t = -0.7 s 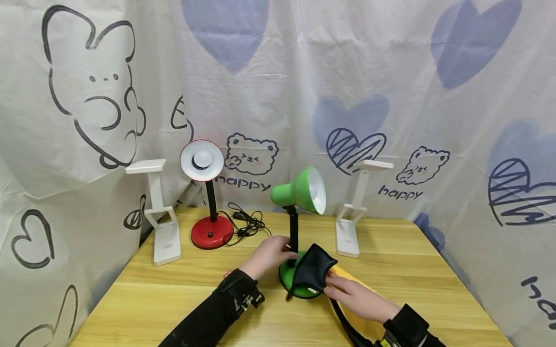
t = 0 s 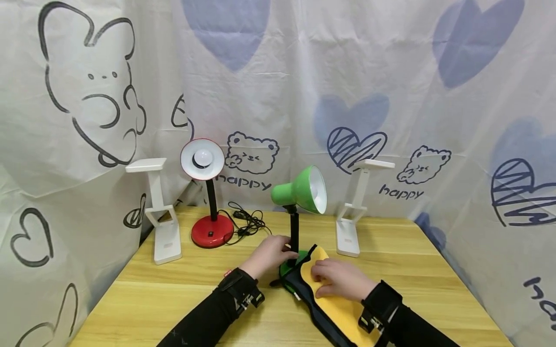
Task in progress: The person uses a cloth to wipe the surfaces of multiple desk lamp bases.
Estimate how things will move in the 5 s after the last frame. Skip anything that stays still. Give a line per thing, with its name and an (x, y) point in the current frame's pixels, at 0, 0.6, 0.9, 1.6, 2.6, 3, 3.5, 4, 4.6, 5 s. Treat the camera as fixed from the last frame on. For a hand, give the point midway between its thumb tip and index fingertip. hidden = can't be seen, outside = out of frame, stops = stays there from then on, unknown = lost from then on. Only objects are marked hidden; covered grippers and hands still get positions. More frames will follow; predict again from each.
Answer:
yellow and black cloth: (330, 299) (305, 309) (290, 310) (311, 319) (291, 311) (311, 318) (337, 312) (339, 294) (315, 292) (312, 293)
right hand: (314, 291) (279, 281) (281, 284) (297, 298) (287, 288) (306, 291) (328, 281) (325, 259) (302, 249) (300, 254)

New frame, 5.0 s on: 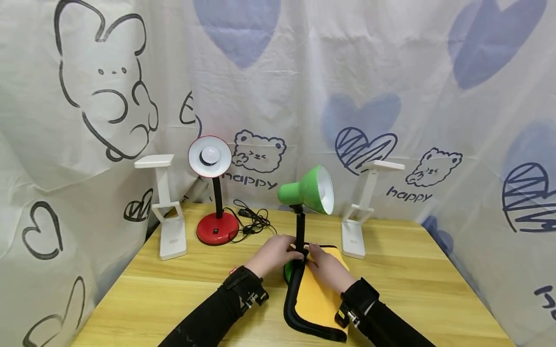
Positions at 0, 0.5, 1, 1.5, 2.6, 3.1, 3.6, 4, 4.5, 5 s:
yellow and black cloth: (316, 294) (321, 310) (310, 311) (320, 310) (318, 297) (315, 314) (315, 315) (312, 305) (306, 311) (312, 312)
right hand: (305, 254) (303, 281) (286, 290) (301, 278) (312, 254) (322, 281) (321, 274) (308, 271) (285, 291) (292, 296)

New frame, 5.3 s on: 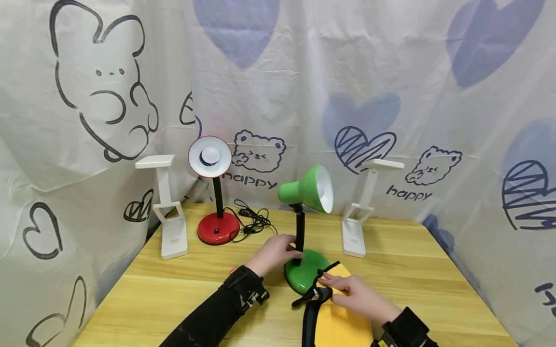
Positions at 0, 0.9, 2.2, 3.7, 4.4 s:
green desk lamp: (301, 227) (328, 216) (332, 190) (336, 200) (336, 200)
red desk lamp: (217, 190) (217, 190) (217, 190) (217, 193) (226, 210)
yellow and black cloth: (336, 316) (372, 271) (401, 273) (397, 294) (395, 297)
left hand: (301, 251) (305, 239) (309, 217) (218, 202) (228, 219)
right hand: (321, 291) (398, 251) (428, 258) (418, 294) (416, 294)

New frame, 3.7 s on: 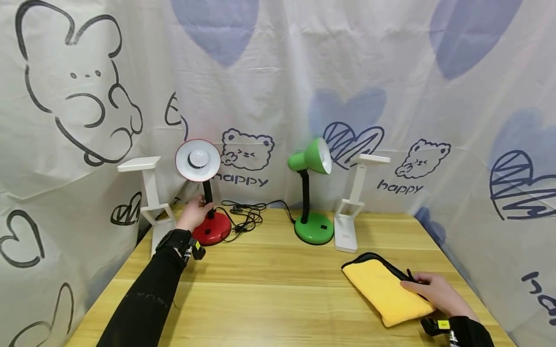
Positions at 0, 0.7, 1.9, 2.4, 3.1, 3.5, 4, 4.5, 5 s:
red desk lamp: (208, 193) (216, 210) (287, 222) (288, 226) (290, 222) stops
yellow and black cloth: (387, 288) (385, 291) (394, 274) (386, 275) (319, 242) (315, 261) (315, 258) (318, 253) (316, 275)
left hand: (208, 202) (218, 219) (284, 234) (287, 242) stops
right hand: (407, 287) (405, 287) (408, 256) (396, 255) (320, 261) (300, 284) (286, 275) (286, 265) (278, 293)

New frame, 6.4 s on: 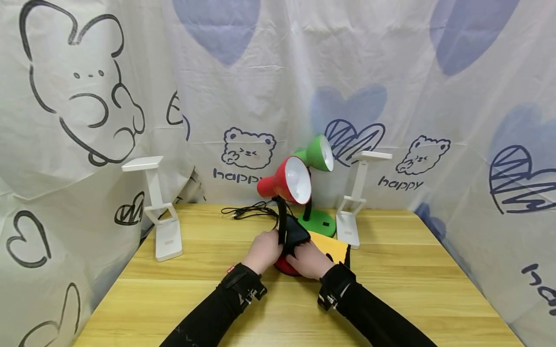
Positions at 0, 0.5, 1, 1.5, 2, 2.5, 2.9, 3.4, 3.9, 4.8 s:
yellow and black cloth: (314, 243) (321, 266) (320, 262) (316, 250) (319, 269) (303, 271) (298, 265) (309, 272) (320, 265) (315, 246)
right hand: (290, 261) (293, 288) (295, 280) (289, 264) (288, 287) (274, 295) (268, 283) (291, 285) (306, 274) (291, 241)

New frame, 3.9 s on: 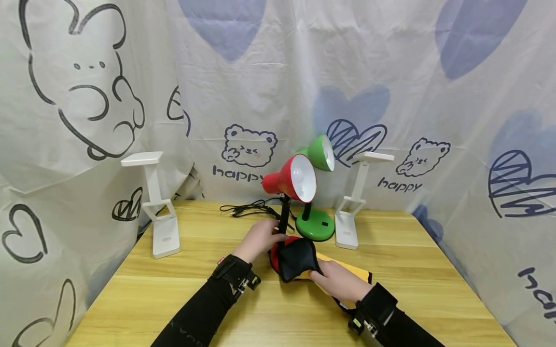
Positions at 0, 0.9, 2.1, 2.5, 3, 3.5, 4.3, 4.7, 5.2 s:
yellow and black cloth: (320, 265) (315, 246) (323, 264) (311, 247) (307, 248) (310, 250) (324, 263) (311, 248) (312, 250)
right hand: (306, 274) (290, 241) (317, 245) (292, 231) (283, 230) (302, 250) (313, 264) (292, 235) (298, 239)

